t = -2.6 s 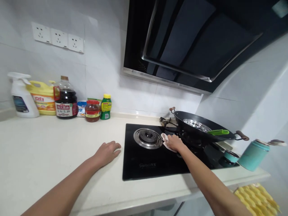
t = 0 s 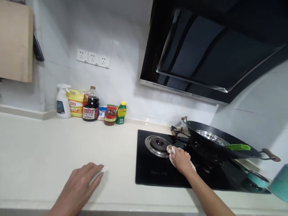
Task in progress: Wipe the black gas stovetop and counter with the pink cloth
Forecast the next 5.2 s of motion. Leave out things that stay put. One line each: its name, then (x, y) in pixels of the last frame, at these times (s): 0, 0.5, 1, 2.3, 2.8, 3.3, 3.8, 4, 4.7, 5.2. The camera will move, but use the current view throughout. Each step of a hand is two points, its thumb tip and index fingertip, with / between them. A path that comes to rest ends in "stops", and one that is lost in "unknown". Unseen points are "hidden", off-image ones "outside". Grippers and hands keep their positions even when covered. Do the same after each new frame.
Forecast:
pink cloth: (175, 155) (164, 136) (139, 134) hidden (184, 196) (151, 203) (154, 200) (169, 200) (107, 207) (40, 202)
right hand: (173, 154)/(174, 151) (162, 135)/(164, 133) (135, 136)/(136, 132) unknown

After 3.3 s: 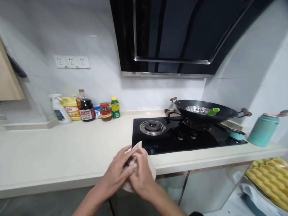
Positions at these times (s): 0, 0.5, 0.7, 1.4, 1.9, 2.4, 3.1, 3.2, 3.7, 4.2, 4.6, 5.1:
pink cloth: (139, 165) (146, 165) (159, 163) (111, 176) (63, 181) (74, 164) (114, 127) (117, 126) (124, 139) (95, 156) (106, 131) (121, 153)
left hand: (133, 164)/(136, 152) (161, 181)/(159, 159) (175, 180)/(176, 157) (120, 193)/(122, 169) (65, 194)/(66, 169) (91, 155)/(86, 149) (120, 122)/(116, 123) (124, 121)/(119, 121) (133, 135)/(130, 134) (103, 151)/(103, 146) (115, 126)/(109, 126) (132, 148)/(130, 146)

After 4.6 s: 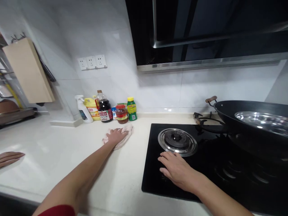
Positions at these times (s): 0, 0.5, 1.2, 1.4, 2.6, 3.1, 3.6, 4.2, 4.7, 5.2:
pink cloth: (119, 136) (130, 175) (146, 150) (148, 133) hidden (154, 126) (184, 124) (211, 145) (181, 146) (153, 147)
left hand: (129, 131)/(123, 130) (144, 171)/(143, 165) (154, 145)/(156, 140) (156, 128)/(154, 125) unknown
right hand: (163, 168)/(159, 164) (164, 154)/(163, 158) (154, 173)/(157, 179) (152, 174)/(159, 178) (150, 180)/(156, 182) (153, 167)/(164, 170) (158, 158)/(165, 157) (168, 148)/(172, 151) (165, 145)/(168, 153) (159, 164)/(165, 169)

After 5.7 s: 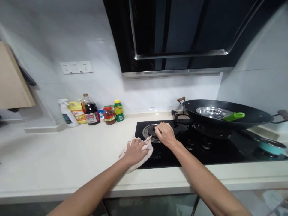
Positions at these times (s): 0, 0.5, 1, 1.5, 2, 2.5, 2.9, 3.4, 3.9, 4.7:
pink cloth: (137, 152) (166, 159) (154, 164) (54, 192) (67, 193) (131, 190) (114, 194) (72, 191) (145, 189) (193, 182)
left hand: (146, 149)/(147, 145) (186, 170)/(183, 157) (169, 170)/(166, 161) (69, 177)/(71, 172) (79, 187)/(77, 181) (146, 214)/(142, 184) (116, 199)/(125, 191) (73, 199)/(81, 182) (151, 189)/(156, 177) (171, 182)/(178, 165)
right hand: (156, 127)/(157, 133) (199, 159)/(198, 160) (200, 164)/(200, 162) (201, 166)/(200, 162) (202, 165)/(201, 163) (203, 165)/(201, 162) (203, 166)/(200, 163) (202, 164)/(199, 161) (203, 166)/(199, 162) (182, 193)/(184, 174)

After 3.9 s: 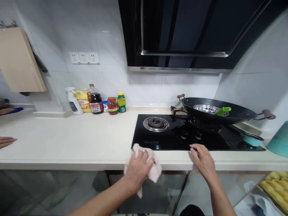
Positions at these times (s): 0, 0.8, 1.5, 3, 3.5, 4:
pink cloth: (143, 165) (183, 161) (188, 159) (189, 142) (182, 130) (176, 129)
left hand: (148, 166)/(153, 157) (166, 157)/(172, 146) (136, 149)/(137, 146) stops
right hand: (192, 150)/(189, 147) (173, 170)/(176, 155) (181, 161)/(181, 153) (186, 125)/(188, 126) (173, 121)/(175, 119) (163, 130)/(165, 127)

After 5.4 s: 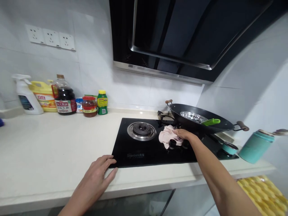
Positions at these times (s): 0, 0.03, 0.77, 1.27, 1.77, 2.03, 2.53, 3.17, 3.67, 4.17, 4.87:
pink cloth: (170, 136) (171, 136) (195, 149) (199, 162) (192, 166) (184, 167) (182, 164) (177, 174) (149, 145) (160, 136) (138, 164)
right hand: (172, 130)/(174, 133) (172, 131)/(175, 134) (199, 146)/(200, 148) (193, 149)/(194, 141) (183, 154)/(186, 156) (176, 155)/(176, 151) (174, 149)/(177, 148) (170, 155)/(174, 154) (148, 128)/(152, 126) (158, 134)/(163, 132) (133, 171)/(134, 166)

